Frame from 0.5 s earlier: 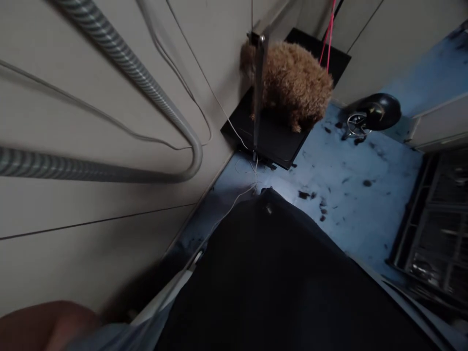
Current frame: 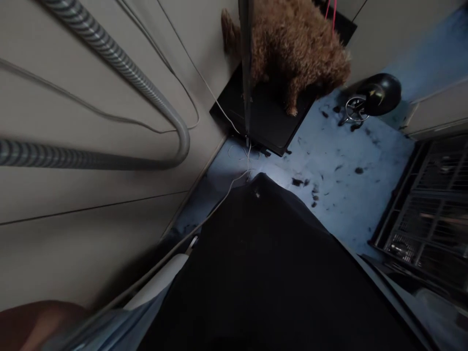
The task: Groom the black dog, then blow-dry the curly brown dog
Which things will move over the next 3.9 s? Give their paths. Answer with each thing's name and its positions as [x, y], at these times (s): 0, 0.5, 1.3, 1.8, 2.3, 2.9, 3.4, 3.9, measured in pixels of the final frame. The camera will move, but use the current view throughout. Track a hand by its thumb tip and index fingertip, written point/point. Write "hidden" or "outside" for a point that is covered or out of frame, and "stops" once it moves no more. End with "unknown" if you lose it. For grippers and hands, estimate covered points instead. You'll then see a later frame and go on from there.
white handheld dryer with curved neck holder: hidden [189, 175] [212, 184] [213, 193] hidden hidden hidden hidden

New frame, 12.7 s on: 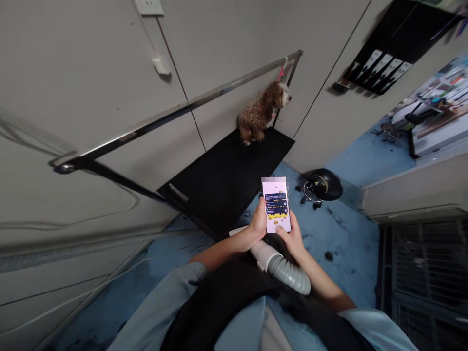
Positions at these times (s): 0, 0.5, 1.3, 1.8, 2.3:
grey ribbed blower hose with white nozzle: [278, 265] [280, 256] [283, 252] [287, 253] hidden
smartphone: [276, 205] [278, 197] [280, 194] [277, 195] [280, 186]
left hand: [262, 196]/[275, 197] [265, 188]/[277, 193] [268, 184]/[280, 189] [262, 188]/[279, 190] [265, 180]/[282, 180]
right hand: [281, 224]/[281, 207] [281, 214]/[281, 203] [293, 208]/[285, 199] [296, 220]/[295, 208] unknown

